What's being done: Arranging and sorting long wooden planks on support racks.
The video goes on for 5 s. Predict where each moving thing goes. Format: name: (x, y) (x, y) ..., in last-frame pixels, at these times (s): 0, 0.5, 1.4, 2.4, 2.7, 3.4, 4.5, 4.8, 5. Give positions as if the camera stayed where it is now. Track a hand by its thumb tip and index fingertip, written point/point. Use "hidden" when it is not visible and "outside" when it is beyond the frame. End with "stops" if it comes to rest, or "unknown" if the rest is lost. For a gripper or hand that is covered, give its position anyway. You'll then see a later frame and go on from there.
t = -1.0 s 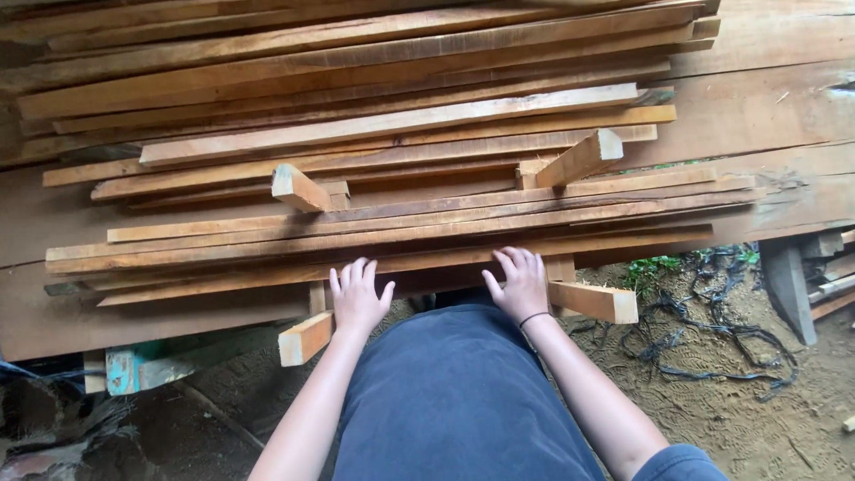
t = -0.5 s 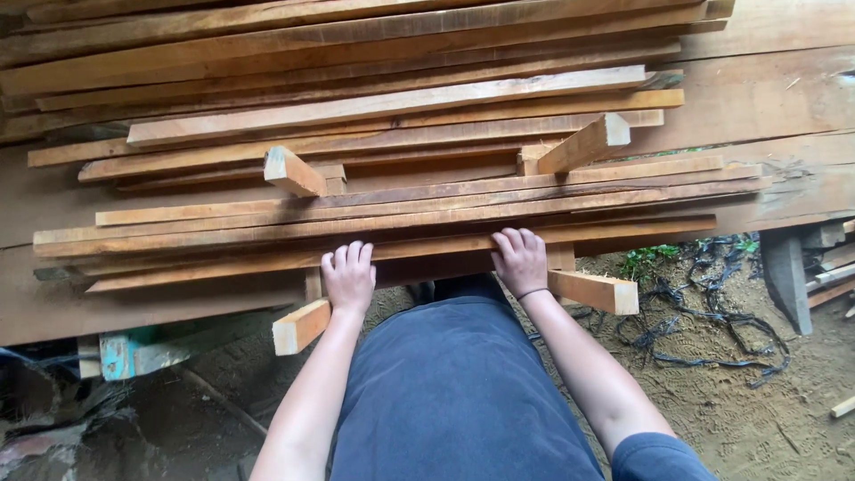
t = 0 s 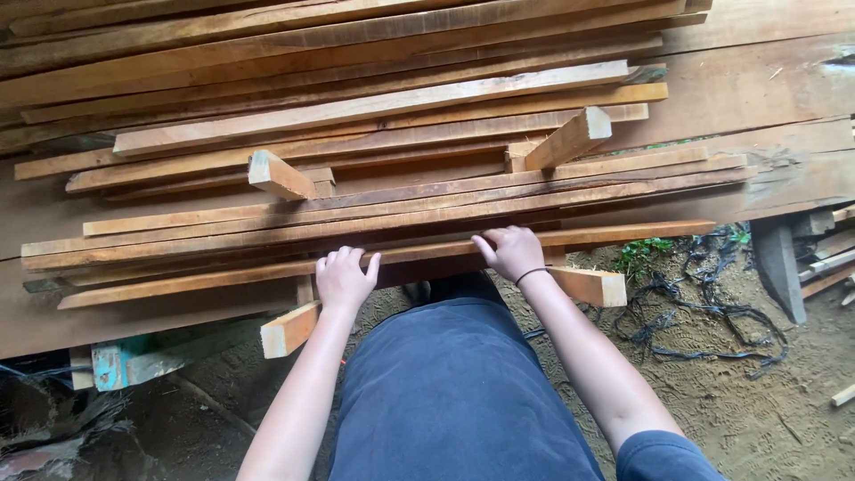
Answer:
long orange wooden plank: (393, 254) (401, 276) (394, 278) stops
long wooden plank with dark tip: hidden hidden hidden (391, 247) (393, 253) (392, 267) (395, 275) stops
left hand: (377, 257)/(362, 254) (384, 285)/(370, 274) (384, 288)/(370, 275) (382, 258)/(368, 237) (383, 260)/(365, 246) (378, 257)/(366, 267) (379, 261)/(371, 279) (383, 261)/(373, 266) (378, 255)/(368, 269)
right hand: (478, 240)/(486, 238) (459, 275)/(474, 259) (465, 277)/(475, 256) (468, 246)/(476, 224) (468, 244)/(478, 231) (463, 253)/(482, 249) (460, 261)/(479, 255) stops

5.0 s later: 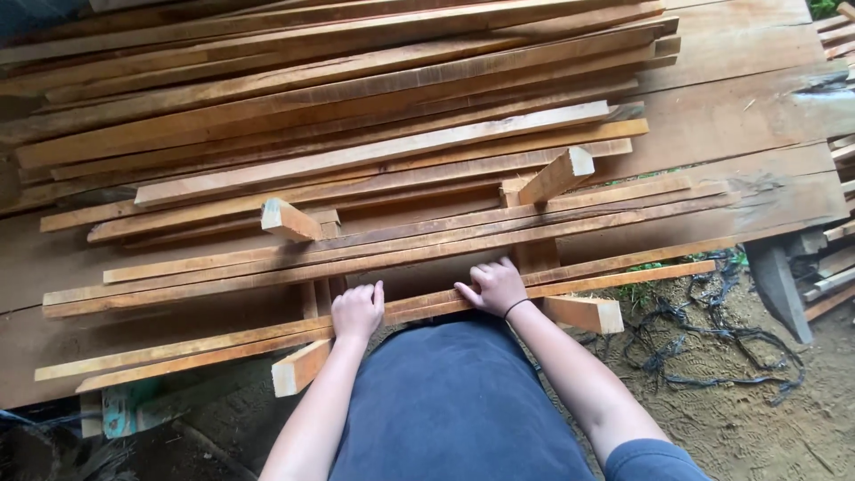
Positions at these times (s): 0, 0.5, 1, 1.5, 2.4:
long brown wooden plank: (393, 258) (393, 258) (393, 258) (393, 258) (397, 278)
left hand: (379, 287)/(370, 301) (386, 289)/(374, 308) (380, 286)/(372, 298) (393, 286)/(370, 260) (390, 289)/(377, 274)
right hand: (458, 286)/(479, 285) (456, 284)/(474, 280) (459, 282)/(477, 284) (462, 274)/(471, 242) (460, 276)/(466, 260)

